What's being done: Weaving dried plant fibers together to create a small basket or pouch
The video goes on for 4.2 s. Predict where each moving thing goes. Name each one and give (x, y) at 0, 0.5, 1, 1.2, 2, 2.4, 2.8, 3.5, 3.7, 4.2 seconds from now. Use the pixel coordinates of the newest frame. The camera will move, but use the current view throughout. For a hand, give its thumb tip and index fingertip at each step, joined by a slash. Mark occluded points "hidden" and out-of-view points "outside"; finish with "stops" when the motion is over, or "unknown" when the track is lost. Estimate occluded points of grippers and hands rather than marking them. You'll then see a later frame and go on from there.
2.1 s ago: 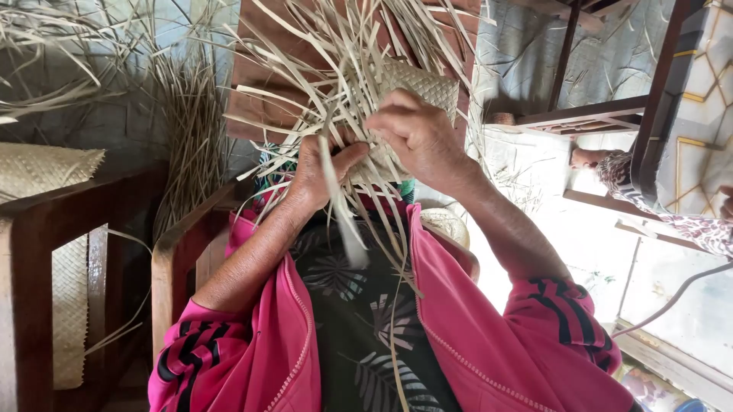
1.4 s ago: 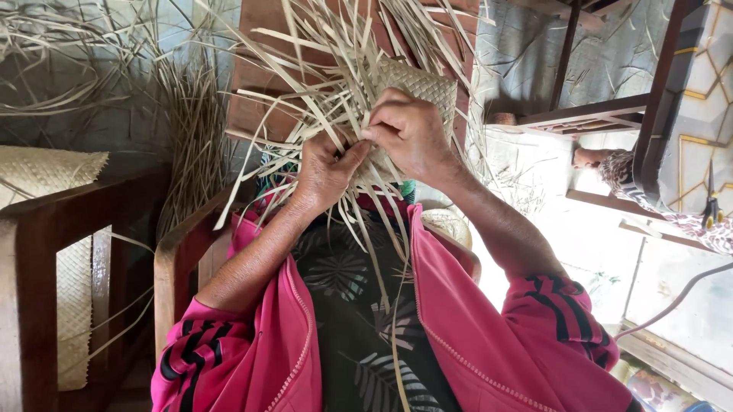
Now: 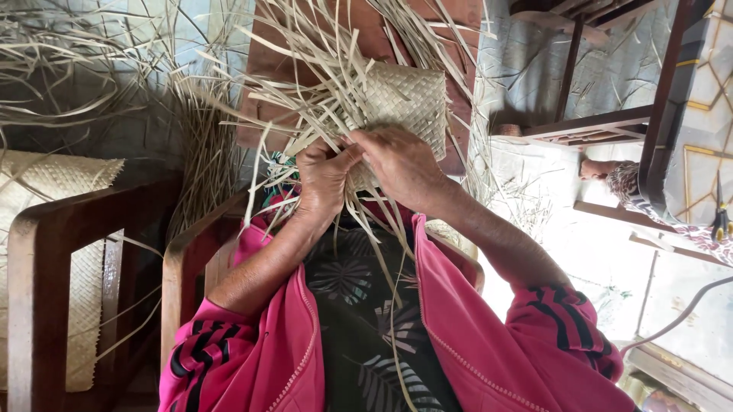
partly woven straw pouch: (384, 117) (385, 119) (392, 122) (396, 117) (370, 106) (372, 102) (362, 105) (369, 103) stops
long dried fiber strip: hidden hidden hidden hidden hidden hidden hidden (411, 50) (449, 52) (247, 99)
left hand: (368, 142)/(357, 138) (365, 136)/(362, 139) (358, 126)/(357, 140) (352, 152)/(345, 138) (327, 127)/(326, 121) (330, 122)/(325, 116) (319, 130)/(312, 114) (333, 123)/(326, 119) (339, 122)/(333, 121) (413, 187)/(434, 191)
right hand: (362, 149)/(347, 133) (352, 152)/(355, 152) (357, 189)/(353, 180) (358, 187)/(359, 184) (454, 92)/(454, 89) (431, 92)/(433, 90) (428, 106)/(430, 108) (436, 136)/(435, 132) (494, 132)/(491, 134) (415, 193)/(409, 202)

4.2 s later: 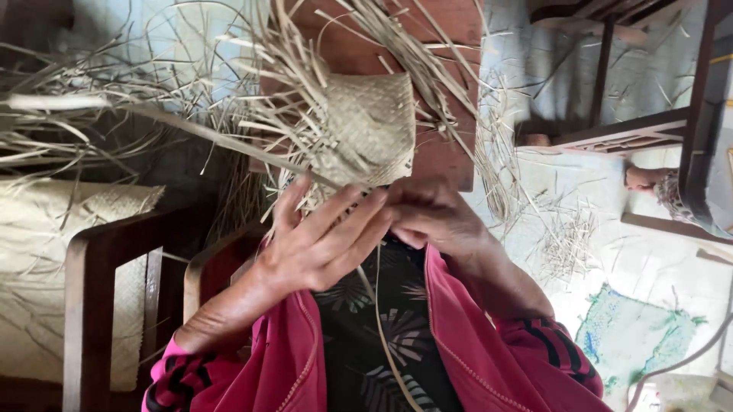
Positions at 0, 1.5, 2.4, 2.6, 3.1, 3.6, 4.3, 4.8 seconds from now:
long dried fiber strip: (218, 137) (159, 238) (240, 266) (193, 248) (193, 238) (114, 196) (268, 250) (184, 201)
left hand: (380, 209)/(390, 212) (317, 250)/(313, 192) (328, 206)/(328, 234) (298, 198)/(301, 231) (294, 182)/(293, 180) (226, 166)/(213, 171) (322, 151)/(314, 150) (318, 142)/(311, 137)
right hand: (385, 214)/(380, 223) (362, 219)/(355, 228) (407, 147)/(397, 148) (332, 206)/(328, 182) (324, 182)/(319, 186) (327, 176)/(321, 172) (348, 201)/(338, 192) (352, 200)/(341, 194)

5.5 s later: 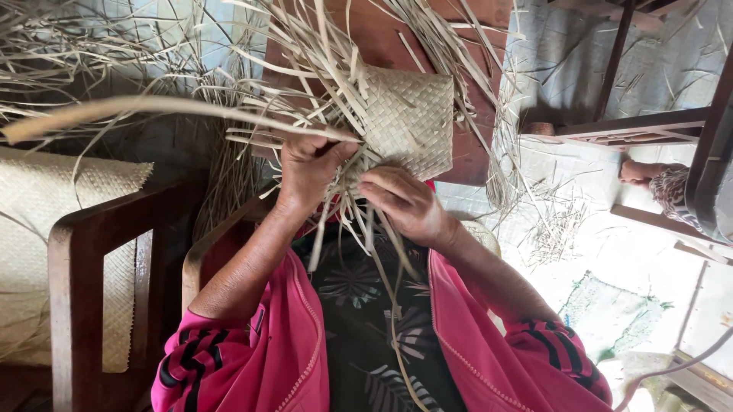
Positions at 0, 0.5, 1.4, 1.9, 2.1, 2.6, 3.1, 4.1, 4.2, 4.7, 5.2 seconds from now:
long dried fiber strip: (183, 106) (225, 131) (307, 172) hidden hidden hidden hidden hidden hidden hidden hidden
left hand: (358, 146)/(350, 140) (367, 145)/(364, 135) (362, 132)/(367, 121) (333, 148)/(328, 160) (348, 150)/(343, 169) (340, 156)/(345, 168) (345, 156)/(358, 179) (348, 161)/(344, 171) (353, 158)/(344, 169) (374, 160)/(371, 156) (386, 164)/(385, 161)
right hand: (371, 193)/(362, 189) (379, 148)/(415, 88) (379, 150)/(410, 91) (374, 145)/(417, 88) (375, 146)/(421, 90) (375, 149)/(416, 90) (375, 149)/(415, 90) (375, 149)/(415, 92) (377, 148)/(416, 91) (383, 147)/(427, 85) (383, 145)/(396, 93)

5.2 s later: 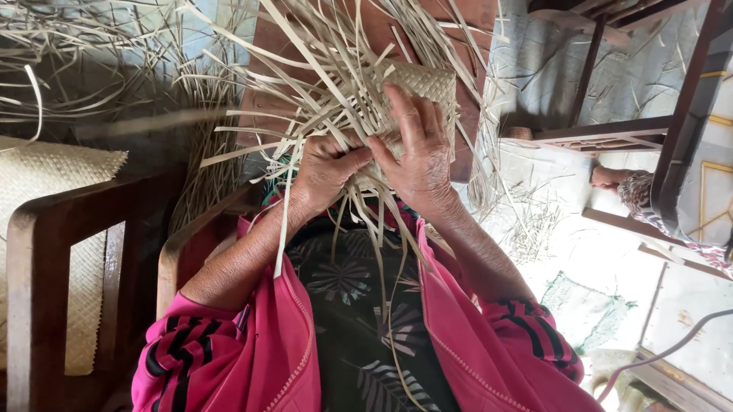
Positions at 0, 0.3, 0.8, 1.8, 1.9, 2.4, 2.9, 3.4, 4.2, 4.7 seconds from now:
partly woven straw pouch: (387, 119) (389, 117) (392, 118) (399, 117) stops
left hand: (375, 154)/(374, 151) (367, 156)/(371, 149) (371, 154)/(375, 147) (369, 148)/(368, 166) (357, 142)/(359, 158) (356, 158)/(360, 165) (365, 159)/(364, 165) (361, 153)/(366, 163) (363, 150)/(364, 155) (370, 147)/(372, 149)
right hand: (372, 135)/(388, 80) (394, 124)/(385, 120) (381, 131)/(370, 120) (377, 138)/(391, 139) (380, 132)/(394, 135) (370, 128)/(375, 116) (392, 162)/(377, 115) (361, 147)/(361, 140) (355, 137)/(350, 134) (372, 143)/(369, 140)

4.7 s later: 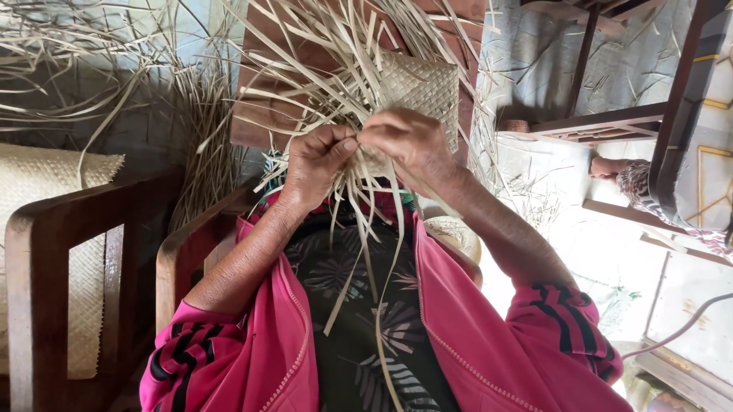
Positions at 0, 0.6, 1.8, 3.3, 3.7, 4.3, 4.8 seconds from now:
partly woven straw pouch: (394, 112) (394, 115) (394, 114) (403, 119) (405, 120) stops
left hand: (363, 141)/(365, 142) (360, 140)/(356, 145) (368, 134)/(364, 140) (379, 144)/(380, 141) (376, 134)/(383, 139) (381, 145)/(381, 145) (381, 145)/(382, 144)
right hand: (365, 138)/(362, 134) (360, 134)/(371, 136) (380, 125)/(369, 123) (387, 118)/(397, 115) (374, 144)/(384, 146) (395, 158)/(392, 117) (407, 146)/(396, 128)

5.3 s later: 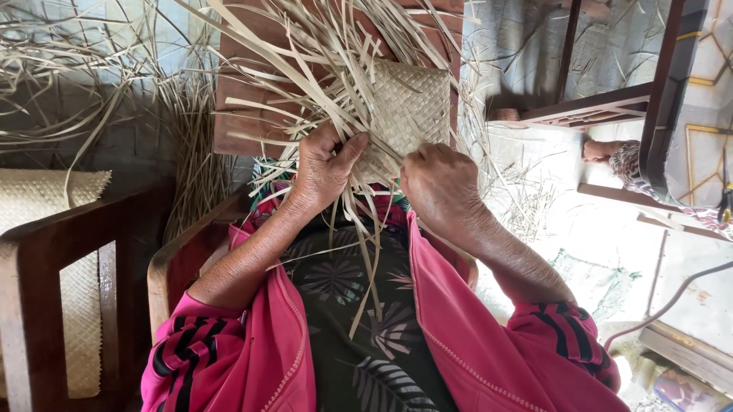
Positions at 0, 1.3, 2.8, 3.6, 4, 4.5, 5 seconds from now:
left hand: (361, 136)/(366, 131) (369, 139)/(370, 138) (367, 150)/(373, 143) (363, 147)/(367, 140) (373, 151)/(376, 133) (361, 143)/(362, 155) (372, 150)/(370, 149)
right hand: (411, 172)/(419, 175) (374, 141)/(387, 127) (360, 129)/(361, 129) (359, 121)/(365, 119) (363, 132)/(366, 131) (379, 160)/(377, 159) (371, 162)/(370, 168)

